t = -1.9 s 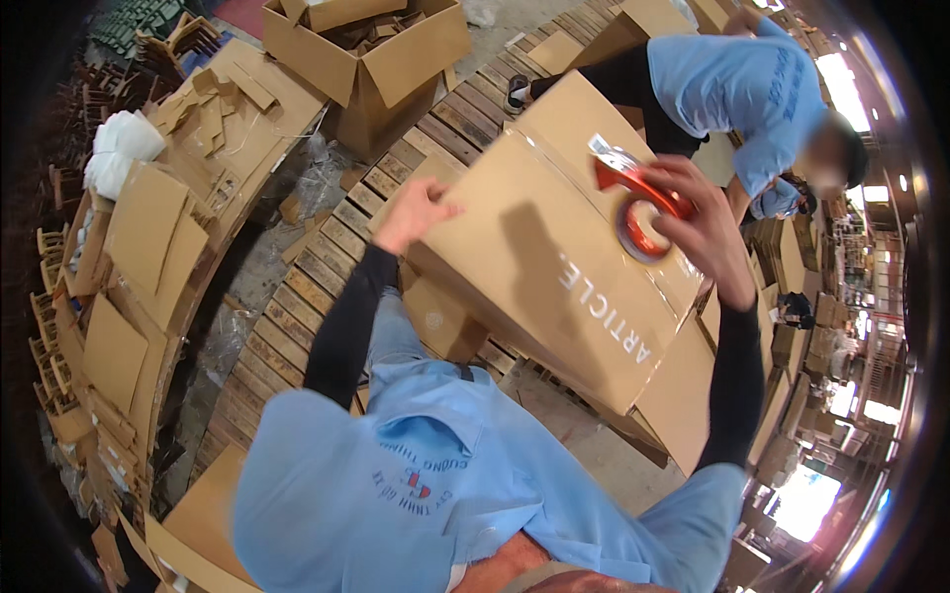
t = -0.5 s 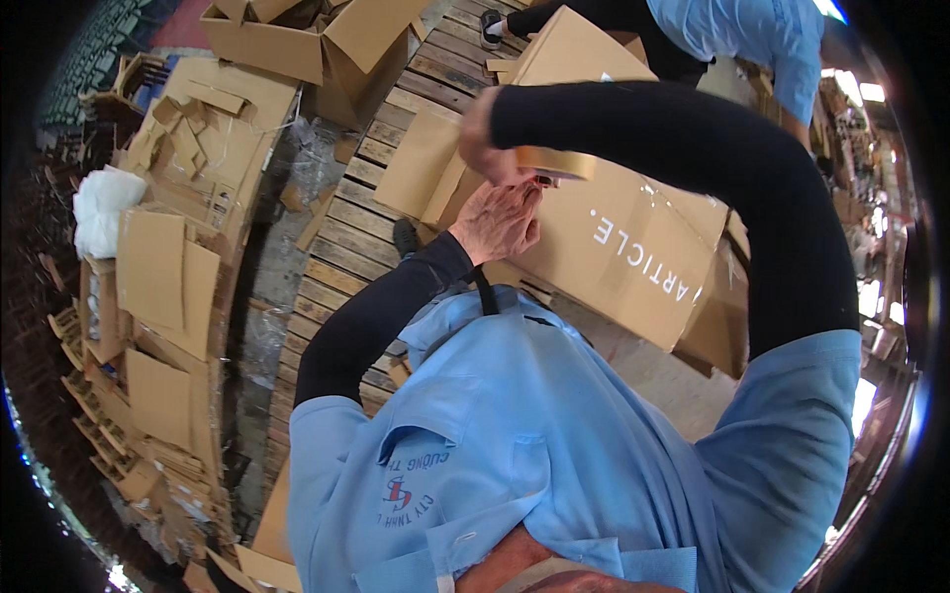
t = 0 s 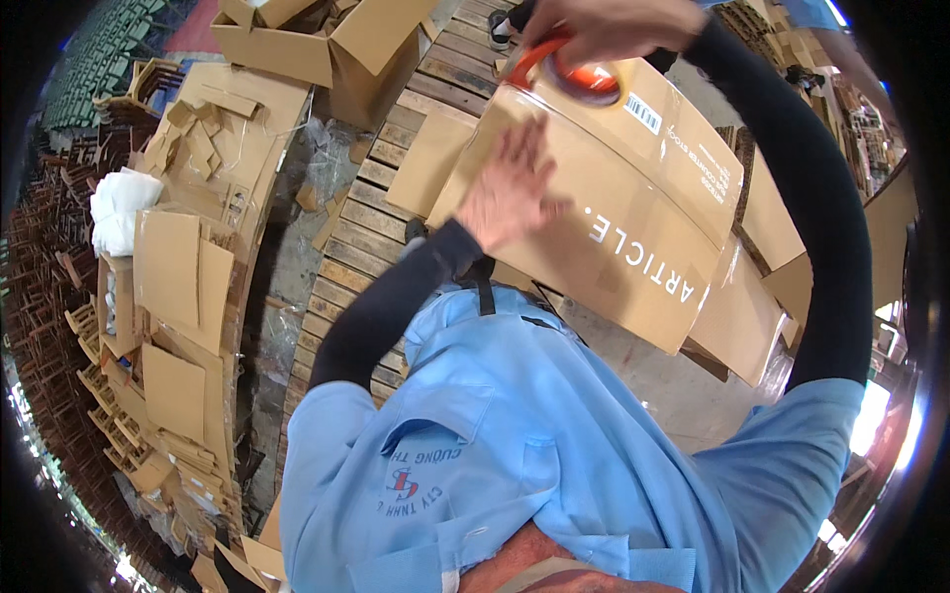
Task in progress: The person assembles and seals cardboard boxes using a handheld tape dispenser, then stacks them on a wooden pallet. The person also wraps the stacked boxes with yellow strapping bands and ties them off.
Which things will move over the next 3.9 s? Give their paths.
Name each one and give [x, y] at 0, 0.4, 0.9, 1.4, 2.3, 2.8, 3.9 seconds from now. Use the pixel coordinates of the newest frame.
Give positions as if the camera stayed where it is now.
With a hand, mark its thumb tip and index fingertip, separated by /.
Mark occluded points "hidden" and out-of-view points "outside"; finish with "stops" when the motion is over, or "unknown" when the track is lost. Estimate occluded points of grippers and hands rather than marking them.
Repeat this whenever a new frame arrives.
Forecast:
orange tape dispenser: [572, 71] [622, 30] [522, 58] [629, 36] [638, 162] [570, 311] [488, 120]
sealed ARTICLE cardboard box: [601, 208] [580, 158] [549, 162] [549, 144] [594, 166] stops
left hand: [569, 208]/[544, 170] [567, 123]/[540, 92] [595, 164]/[574, 119] [593, 141]/[577, 110] [611, 126]/[631, 147] [557, 246]/[554, 261] [531, 28]/[534, 20]
right hand: [564, 61]/[556, 59] [623, 17]/[598, 0] [504, 61]/[504, 56] [612, 33]/[602, 35] [650, 163]/[649, 132] [561, 349]/[576, 319] [465, 162]/[489, 120]

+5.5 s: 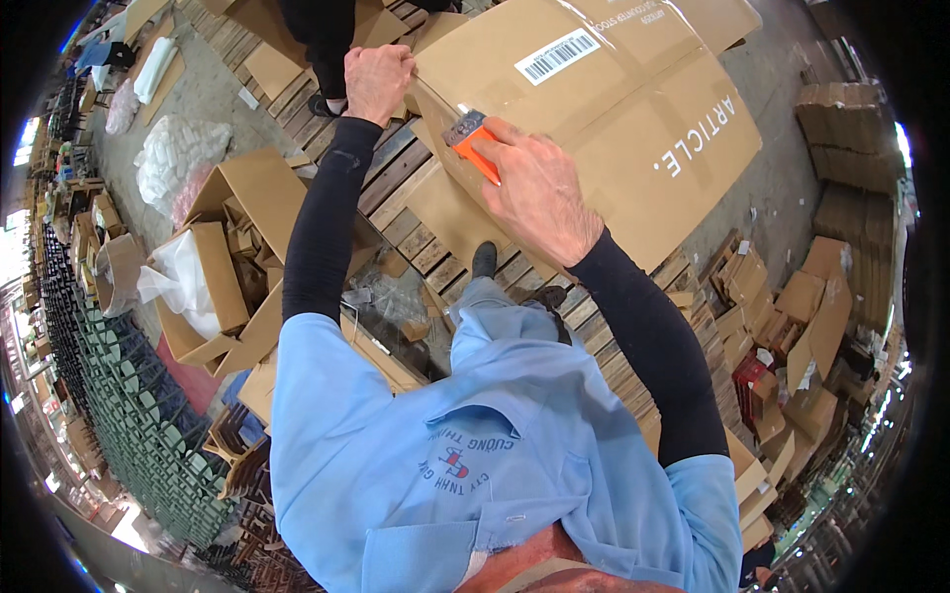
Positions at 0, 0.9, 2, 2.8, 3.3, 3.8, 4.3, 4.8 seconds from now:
orange tape dispenser: [478, 145] [594, 295] [623, 350] [693, 321] [710, 162] [688, 157] [689, 171] [689, 177]
left hand: [412, 63]/[405, 62] [451, 47]/[416, 33] [438, 47]/[409, 26] [655, 266]/[626, 244] [621, 255]/[559, 234] [561, 130]/[497, 119] [436, 60]/[406, 72] [402, 22]/[435, 43]
right hand: [495, 178]/[484, 152] [605, 333]/[598, 304] [629, 381]/[627, 363] [701, 322]/[705, 300] [718, 183]/[716, 164] [698, 175]/[704, 152] [700, 189]/[706, 164] [701, 193]/[703, 170]

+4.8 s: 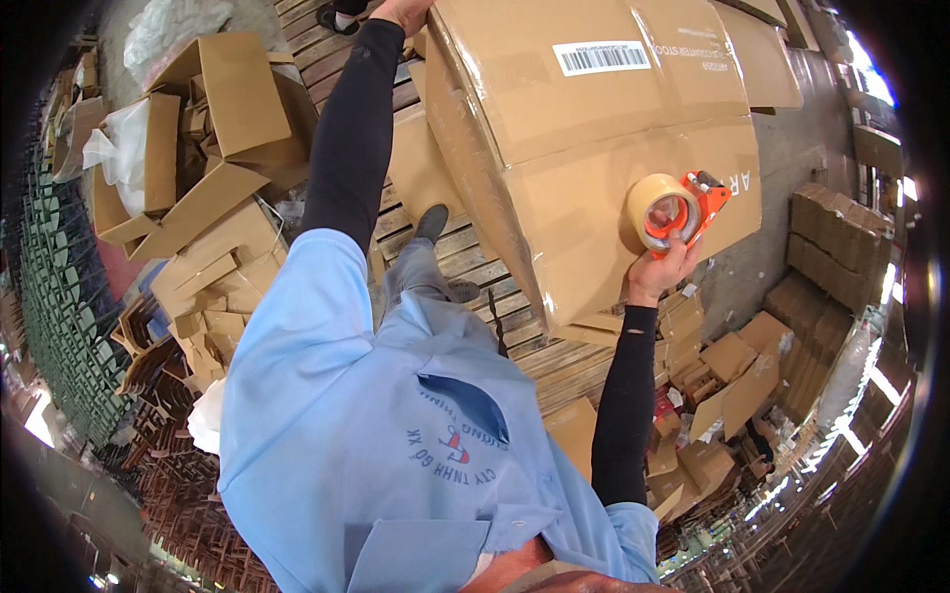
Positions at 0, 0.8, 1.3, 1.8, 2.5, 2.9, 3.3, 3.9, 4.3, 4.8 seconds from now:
orange tape dispenser: [674, 211] [668, 209] [648, 226] [632, 214] [649, 209] [656, 233] [676, 244] [680, 248] [672, 249] [658, 235]
sealed ARTICLE cardboard box: [594, 148] [594, 148] [594, 148] [594, 148] [594, 148] [594, 148] [594, 148] [594, 148] [599, 178] [644, 194]
left hand: outside [547, 283]/[526, 220] [557, 317]/[556, 307] [539, 316]/[525, 300] [400, 23]/[445, 18] [437, 150]/[475, 138] [475, 232]/[493, 248] [446, 110]/[428, 90] [435, 98]/[460, 94] [442, 27]/outside
right hand: [680, 230]/[691, 209] [672, 230]/[684, 210] [673, 219]/[686, 195] [666, 222]/[684, 195] [656, 232]/[676, 207] [660, 256]/[676, 233] [680, 267]/[694, 245] [684, 269]/[694, 248] [674, 267]/[685, 246] [660, 257]/[678, 235]

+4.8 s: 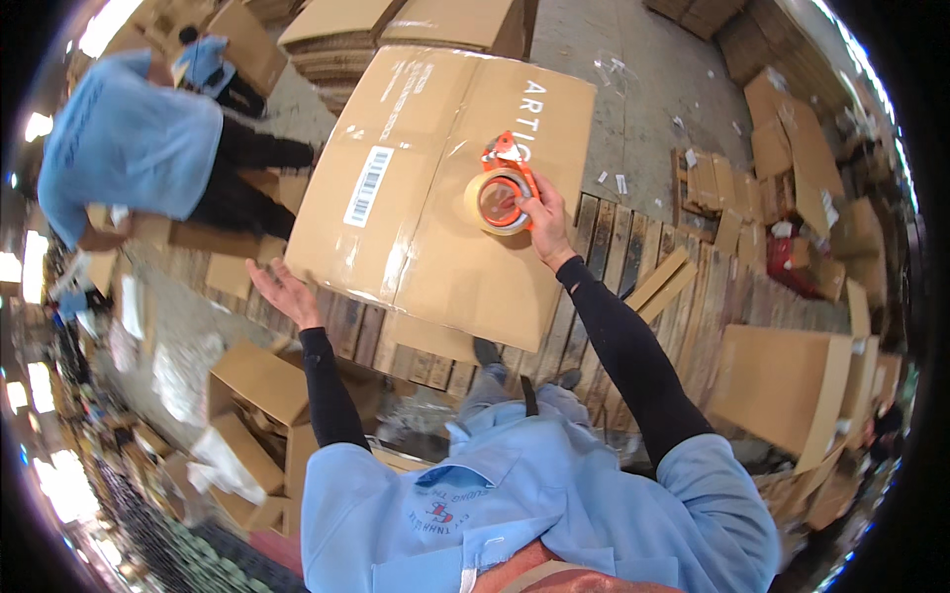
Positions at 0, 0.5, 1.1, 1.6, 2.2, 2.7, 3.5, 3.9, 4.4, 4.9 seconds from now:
orange tape dispenser: [503, 190] [554, 220] [566, 208] [626, 232] [731, 318] [691, 426] [601, 478] [604, 483] [606, 506] [610, 504]
sealed ARTICLE cardboard box: [445, 193] [470, 183] [475, 174] [478, 182] [468, 181] [455, 195] [480, 179] [520, 197] [567, 136] hidden
left hand: [279, 260]/[256, 260] [365, 138]/[338, 135] [360, 99]/[336, 98] [590, 107]/[579, 99] [502, 82]/[500, 77] [387, 63]/[392, 53] [427, 69]/[429, 50] [543, 107]/[546, 88] [627, 257]/[625, 246] [741, 397]/[738, 392]
right hand: [523, 197]/[516, 169] [527, 233]/[523, 200] [531, 237]/[534, 202] [597, 271]/[596, 247] [729, 333]/[727, 330] [687, 438]/[690, 429] [582, 482]/[580, 471] [587, 483]/[586, 473] [585, 501]/[587, 494] [591, 471]/[588, 482]

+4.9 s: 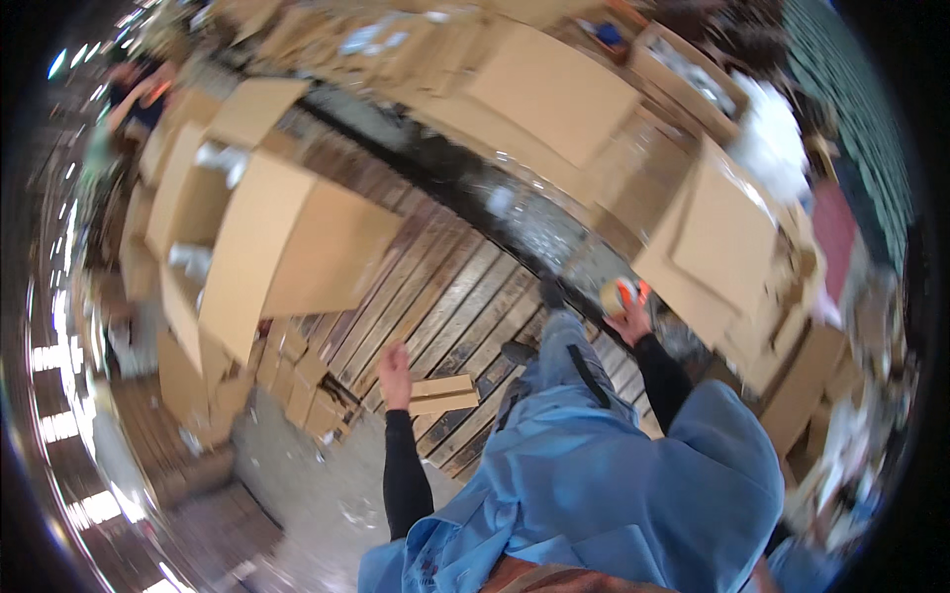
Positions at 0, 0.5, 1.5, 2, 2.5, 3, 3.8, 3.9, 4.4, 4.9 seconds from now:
orange tape dispenser: [623, 295] [612, 254] [627, 206] hidden hidden hidden hidden hidden hidden hidden
open cardboard box with stools inside: [267, 245] [267, 245] [267, 245] [267, 245] [267, 245] [239, 208] [181, 240] [304, 144] stops
left hand: [405, 349]/[402, 346] [419, 462]/[412, 468] [461, 410]/[458, 420] [334, 365]/[341, 372] [219, 362]/[230, 363] [189, 342]/[183, 336] [115, 343]/[114, 329] [99, 355]/[90, 337] [75, 319]/[67, 297] [107, 247]/[107, 237]
right hand: [611, 316]/[617, 295] [607, 269]/[608, 267] [560, 310]/[561, 305] [371, 251]/[374, 241] [266, 292]/[264, 284] [232, 390]/[231, 381] [221, 289]/[227, 278] [205, 288]/[211, 279] [184, 239]/[191, 235] [184, 223]/[192, 218]

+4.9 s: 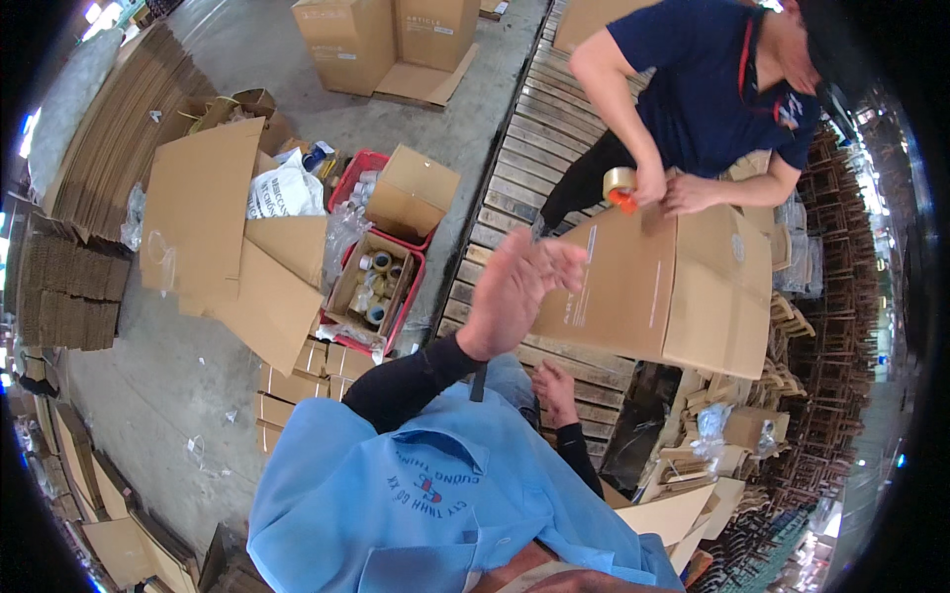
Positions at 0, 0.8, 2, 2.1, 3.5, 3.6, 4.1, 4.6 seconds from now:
sealed ARTICLE cardboard box: [594, 21] [594, 21] [594, 21] [594, 21] [610, 2] [611, 7] [633, 29] [637, 33]
left hand: [501, 231]/[560, 248] [403, 185]/[408, 192] [396, 124]/[396, 128] [417, 110]/[418, 113] outside outside outside/[578, 5] [587, 5]/[590, 6]
right hand: [537, 369]/[540, 361] [531, 139]/[531, 139] [574, 126]/[576, 127] [547, 131]/[547, 133] outside outside [674, 8]/[683, 9] [640, 8]/[653, 8]

